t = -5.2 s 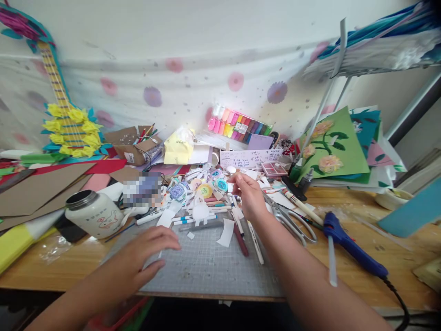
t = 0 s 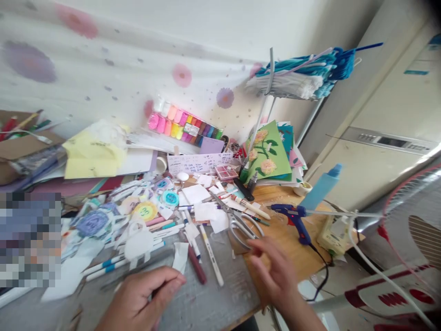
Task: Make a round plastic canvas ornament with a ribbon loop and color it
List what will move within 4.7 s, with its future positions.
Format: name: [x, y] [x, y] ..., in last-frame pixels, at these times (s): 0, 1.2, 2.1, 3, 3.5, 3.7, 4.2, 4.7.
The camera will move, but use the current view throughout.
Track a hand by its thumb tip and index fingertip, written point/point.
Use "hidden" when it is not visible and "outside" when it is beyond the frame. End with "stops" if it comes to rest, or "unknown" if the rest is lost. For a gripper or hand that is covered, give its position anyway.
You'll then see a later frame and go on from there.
white round canvas ornament with ribbon loop: [139, 245] [133, 251] [148, 229] [146, 227] [146, 226] [141, 226] [122, 216] [74, 209]
left hand: [184, 278]/[187, 293] [136, 255]/[144, 234] [112, 223]/[120, 216] [134, 227]/[135, 235] [136, 225]/[138, 226] [142, 228]/[140, 227] [124, 219]/[121, 220] [79, 213]/[75, 215]
right hand: [254, 259]/[250, 246] [152, 247]/[142, 239] [159, 220]/[165, 211] [153, 230]/[165, 221] [154, 227]/[166, 218] [147, 233]/[156, 219] [140, 260]/[150, 231] [186, 210]/[187, 199]

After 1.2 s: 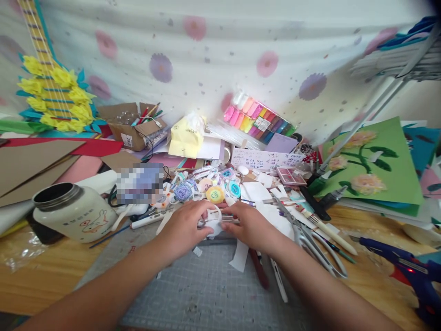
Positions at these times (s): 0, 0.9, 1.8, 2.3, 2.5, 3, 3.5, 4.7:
white round canvas ornament with ribbon loop: [212, 223] [231, 211] [230, 209] [231, 209] [228, 207] [213, 193] [186, 177] [227, 215]
left hand: [209, 226]/[216, 211] [200, 195]/[205, 191] [216, 204]/[216, 212] [219, 204]/[217, 205] [223, 208]/[219, 206] [210, 195]/[206, 195] [185, 180]/[180, 181] [221, 210]/[218, 211]
right hand: [223, 226]/[216, 215] [237, 206]/[238, 199] [231, 213]/[237, 207] [234, 211]/[239, 205] [230, 215]/[232, 204] [221, 235]/[224, 211] [255, 204]/[254, 192] [228, 219]/[232, 212]

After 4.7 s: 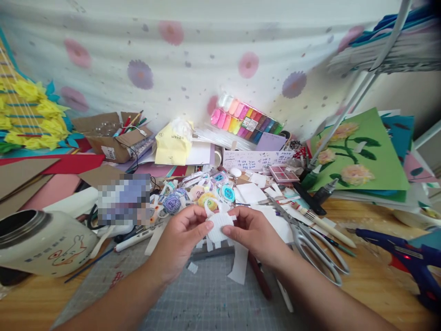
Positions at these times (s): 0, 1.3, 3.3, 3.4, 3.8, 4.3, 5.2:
white round canvas ornament with ribbon loop: [219, 226] [225, 234] [189, 201] [192, 201] [213, 224] [193, 202] [185, 195]
left hand: [213, 220]/[210, 221] [211, 227]/[212, 228] [194, 202]/[187, 194] [195, 204]/[190, 197] [213, 223]/[210, 217] [196, 203]/[190, 200] [185, 197]/[181, 198]
right hand: [221, 229]/[225, 221] [222, 231]/[225, 212] unknown

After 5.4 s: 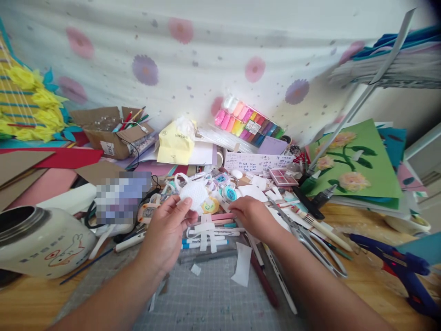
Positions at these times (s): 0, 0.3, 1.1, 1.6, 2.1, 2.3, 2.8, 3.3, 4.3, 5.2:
white round canvas ornament with ribbon loop: [194, 196] [196, 198] [241, 279] [223, 228] [227, 225] stops
pink marker: [220, 217] [224, 215] [246, 215] [284, 211] [268, 239] [267, 239] [264, 237] [267, 239] [269, 244] [263, 242]
left hand: [194, 198]/[189, 201] [195, 200]/[190, 202] [240, 271]/[228, 272] [220, 223]/[217, 232] [225, 232]/[223, 229] [224, 234]/[220, 231] [224, 235]/[219, 235] [222, 233]/[217, 229] [221, 234]/[217, 232] [222, 233]/[216, 235]
right hand: [235, 209]/[233, 214] [240, 216]/[238, 219] [228, 226]/[233, 229] [270, 209]/[269, 202] [239, 235]/[246, 232] [237, 235]/[243, 232] [237, 235]/[242, 233] [237, 238]/[239, 239] [242, 232]/[242, 236] [234, 238]/[236, 234]

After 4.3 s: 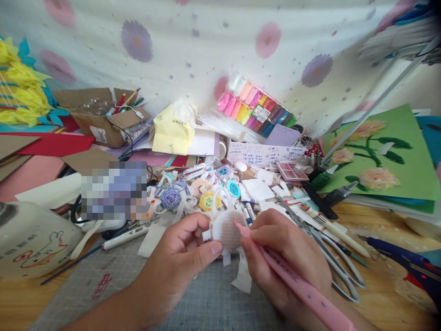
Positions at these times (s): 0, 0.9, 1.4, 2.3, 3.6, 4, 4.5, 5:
pink marker: [295, 282] [288, 282] [288, 277] [294, 283] [297, 275] [291, 274] [295, 275] [296, 278]
right hand: [248, 242]/[248, 250] [237, 251]/[240, 250] [236, 250]/[240, 247] [240, 249]/[243, 259] [245, 246]/[248, 257] stops

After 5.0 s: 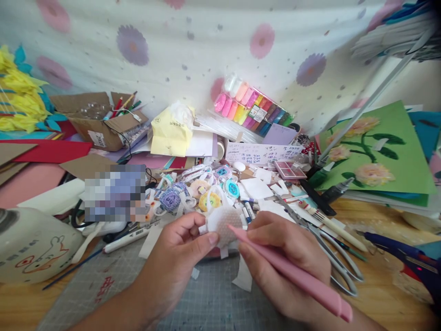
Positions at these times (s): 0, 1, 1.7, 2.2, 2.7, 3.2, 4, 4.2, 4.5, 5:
pink marker: [292, 272] [284, 265] [282, 260] [284, 258] [286, 261] [284, 257] [281, 262] [281, 261] [276, 260] [280, 264]

